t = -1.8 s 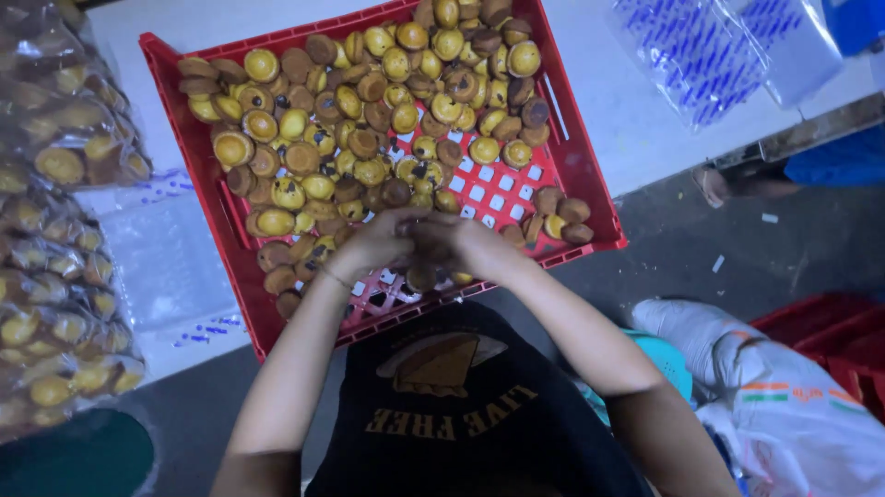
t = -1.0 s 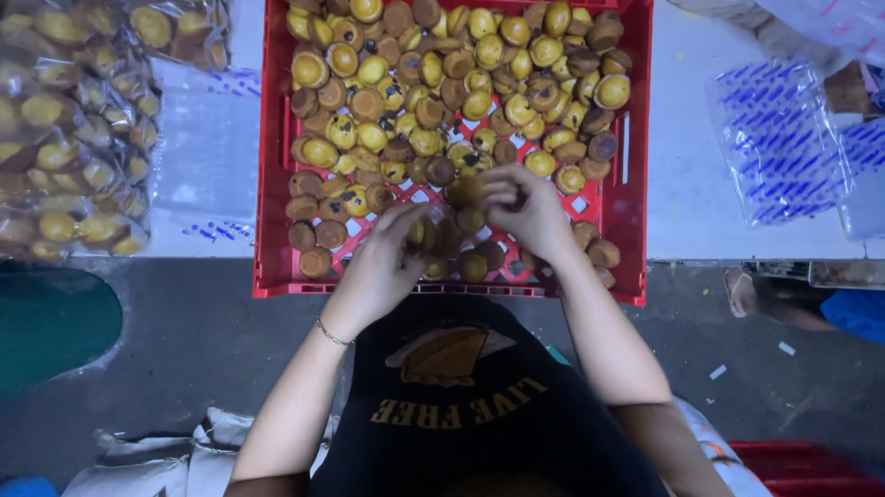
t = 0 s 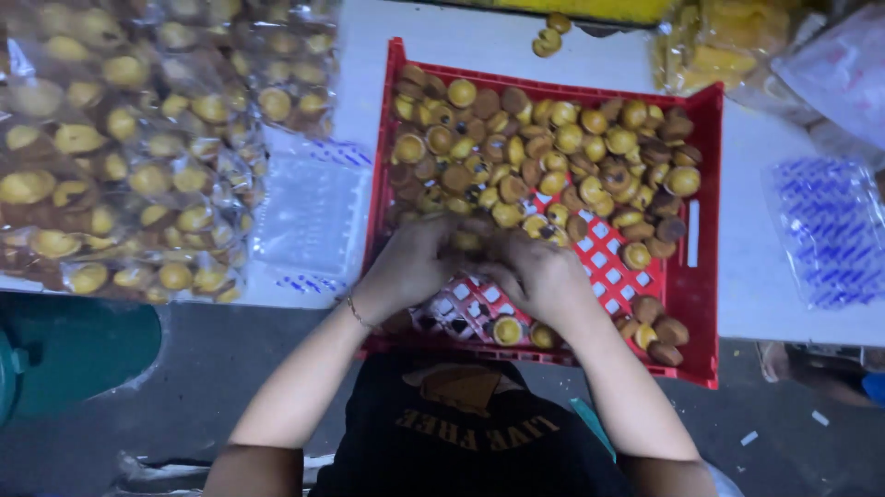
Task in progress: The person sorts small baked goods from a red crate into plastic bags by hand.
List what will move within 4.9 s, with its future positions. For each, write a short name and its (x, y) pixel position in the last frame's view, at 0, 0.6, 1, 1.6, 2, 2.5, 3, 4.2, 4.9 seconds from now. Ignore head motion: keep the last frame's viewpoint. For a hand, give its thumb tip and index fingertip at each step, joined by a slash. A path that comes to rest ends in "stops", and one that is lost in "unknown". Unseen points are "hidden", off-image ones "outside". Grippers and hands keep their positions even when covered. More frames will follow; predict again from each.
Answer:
clear plastic bag: (467, 244) outside outside hidden hidden hidden hidden hidden hidden
clear plastic bag: hidden hidden hidden (312, 221) (315, 228) (556, 335) (473, 307) (470, 318) (523, 328)
handful of small round cakes: hidden hidden hidden hidden hidden hidden (643, 260) (605, 199) (617, 176)
left hand: (473, 260)/(489, 229) outside outside (322, 265)/(321, 261) (314, 208)/(320, 213) (548, 336)/(548, 328) (443, 287)/(463, 287) (428, 305)/(458, 303) (496, 332)/(515, 333)
right hand: (478, 266)/(488, 240) (588, 316)/(589, 305) (591, 333)/(590, 323) (595, 315)/(585, 300) (559, 346)/(553, 330) (579, 299)/(572, 298) (629, 264)/(653, 251) (592, 218)/(595, 193) (615, 199)/(614, 169)

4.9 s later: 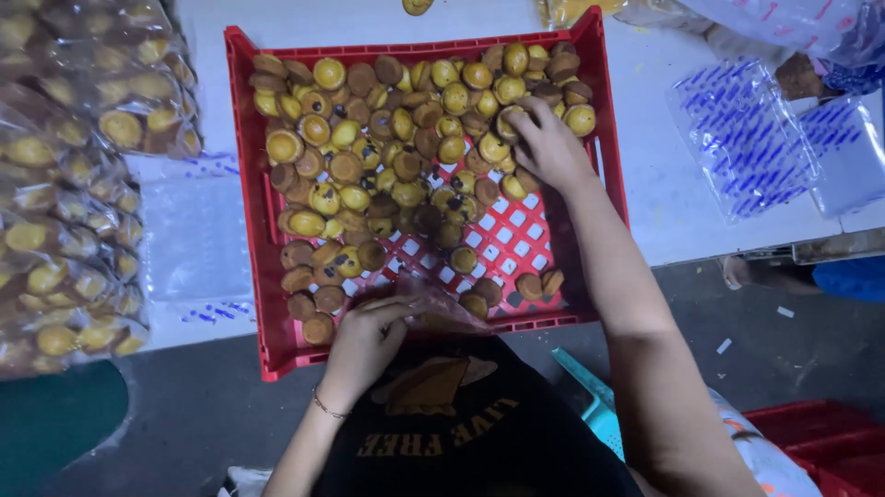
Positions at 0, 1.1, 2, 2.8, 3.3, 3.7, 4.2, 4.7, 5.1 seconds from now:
clear plastic bag: (436, 306) (464, 283) (465, 281) (488, 289) (431, 257) (306, 122) outside hidden hidden
clear plastic bag: hidden hidden hidden hidden hidden hidden hidden (203, 239) (296, 236)
handful of small round cakes: (514, 124) (535, 191) (464, 270) (491, 295) (425, 258) (300, 124) outside hidden hidden
left hand: (403, 318)/(423, 314) (440, 277)/(459, 255) (452, 296)/(484, 262) (459, 300)/(492, 248) (405, 254)/(421, 249) (260, 123)/(274, 130) outside (235, 230)/(211, 233) (305, 264)/(320, 263)
right hand: (519, 149)/(508, 118) (531, 223)/(551, 165) (506, 268)/(512, 258) (582, 246)/(588, 224) (442, 275)/(446, 249) (458, 228)/(457, 209) (499, 286)/(499, 273) (518, 282)/(515, 269) (441, 305)/(438, 268)

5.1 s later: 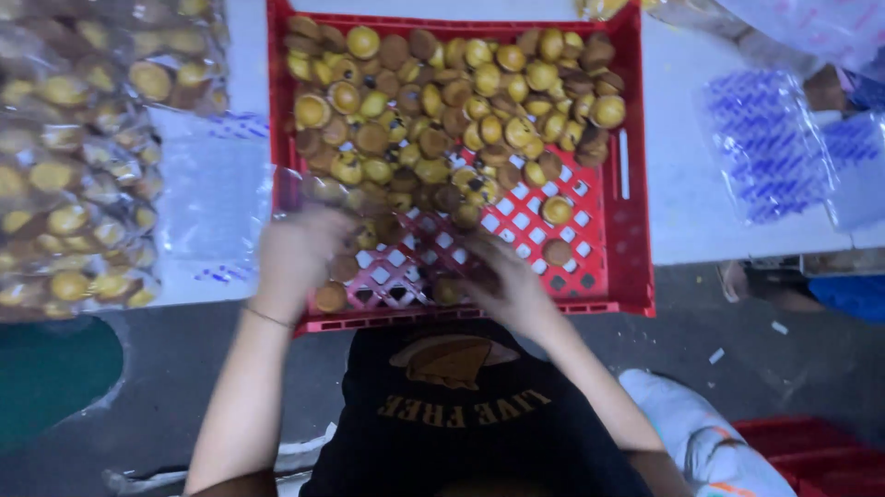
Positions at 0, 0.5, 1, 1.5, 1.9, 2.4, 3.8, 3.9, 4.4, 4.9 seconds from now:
clear plastic bag: (315, 200) (484, 319) (417, 297) (404, 285) (447, 269) (431, 274) (449, 274) (447, 274) (413, 262) (398, 258)
handful of small round cakes: hidden (562, 212) (565, 209) (563, 165) (521, 208) (565, 230) (447, 274) (445, 274) (404, 261) hidden
small round cake: hidden hidden hidden hidden hidden hidden (504, 236) (481, 237) hidden hidden
pair of small round cakes: hidden hidden hidden hidden hidden hidden hidden hidden (492, 190) (502, 206)
left hand: (322, 229)/(336, 230) (451, 296)/(451, 304) (369, 294)/(394, 283) (360, 266)/(387, 263) (465, 242)/(472, 245) (421, 238)/(435, 244) (419, 295)/(445, 245) (419, 291)/(444, 240) (383, 280)/(419, 235) (367, 265)/(405, 232)
right hand: (456, 278)/(456, 241) (513, 291)/(520, 302) (549, 223)/(559, 203) (547, 170)/(591, 155) (503, 220)/(548, 197) (555, 254)/(581, 214) (503, 249)/(503, 220) (480, 255)/(479, 225) (486, 197)/(501, 189) (497, 228)/(507, 195)

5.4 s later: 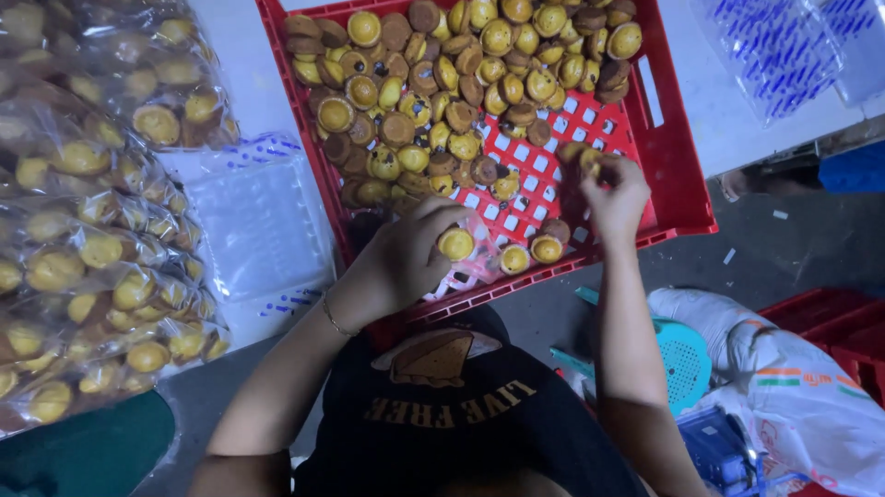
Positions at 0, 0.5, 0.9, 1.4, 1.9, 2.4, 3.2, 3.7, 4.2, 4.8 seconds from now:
clear plastic bag: (463, 248) (461, 243) (469, 239) (456, 249) (463, 250) outside hidden hidden hidden hidden
clear plastic bag: hidden hidden hidden hidden hidden hidden (273, 241) (558, 268) (496, 290) (501, 280)
pair of small round cakes: (588, 163) (560, 190) (652, 242) hidden hidden hidden hidden hidden hidden hidden
handful of small round cakes: hidden hidden hidden hidden hidden hidden hidden hidden (545, 136) (510, 184)
left hand: (437, 254)/(472, 215) (435, 246)/(470, 205) (437, 242)/(475, 202) (450, 246)/(495, 200) (443, 248)/(448, 219) outside (295, 216)/(294, 224) (532, 289)/(538, 274) (458, 315)/(474, 297) (454, 290)/(476, 279)
right hand: (588, 175)/(598, 165) (582, 195)/(581, 169) (640, 255)/(661, 228) (453, 246)/(456, 234) (472, 236)/(467, 236) (552, 236)/(548, 217) (551, 225)/(539, 191) (561, 230)/(553, 234) (551, 136)/(542, 125) (513, 202)/(502, 173)

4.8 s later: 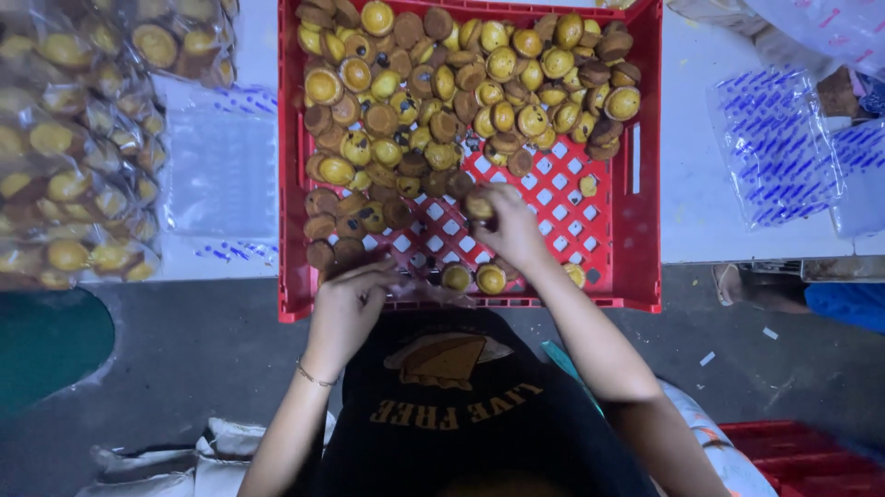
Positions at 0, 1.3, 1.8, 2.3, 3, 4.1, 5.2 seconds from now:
clear plastic bag: (426, 290) (426, 264) (451, 263) (453, 252) (451, 264) (425, 250) (342, 192)
handful of small round cakes: (480, 207) (519, 167) (514, 173) (465, 194) (441, 257) hidden hidden
left hand: (377, 285)/(402, 281) (412, 242)/(432, 233) (434, 247)/(448, 232) (437, 239)/(446, 215) (427, 288)/(441, 228) (418, 259)/(448, 205) (337, 167)/(352, 158)
right hand: (478, 225)/(475, 194) (503, 184)/(536, 151) (504, 189)/(526, 159) (464, 221)/(466, 171) (474, 164)/(482, 141) (424, 265)/(410, 259) (359, 200)/(377, 178)

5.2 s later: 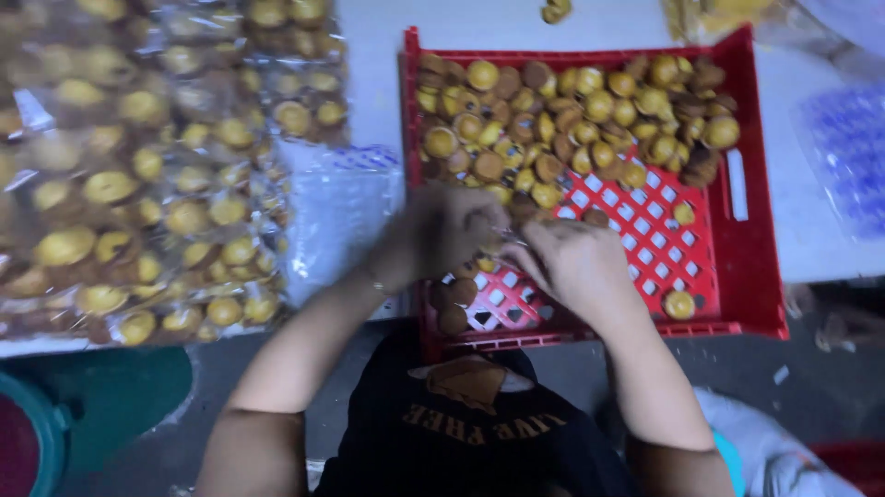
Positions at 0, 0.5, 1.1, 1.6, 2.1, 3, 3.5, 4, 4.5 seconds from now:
clear plastic bag: (501, 246) (289, 43) (303, 50) hidden hidden hidden hidden hidden hidden
clear plastic bag: hidden hidden (361, 232) (533, 271) (617, 299) (566, 313) (546, 301) (527, 277) (564, 260)
handful of small round cakes: hidden hidden hidden hidden hidden (658, 164) (616, 207) (555, 250) (552, 261)
left hand: (500, 225)/(512, 215) (288, 48)/(292, 51) (350, 169)/(346, 165) (500, 261)/(489, 270) (575, 320)/(579, 323) (512, 314)/(535, 302) (504, 293)/(527, 284) (568, 259)/(567, 244) (544, 284)/(559, 238)
right hand: (513, 252)/(526, 230) (589, 242)/(582, 229) (665, 250)/(655, 234) (560, 292)/(558, 258) (628, 258)/(620, 258) (632, 176)/(665, 151) (603, 216)/(637, 185) (549, 276)/(553, 239) (578, 214)/(561, 205)

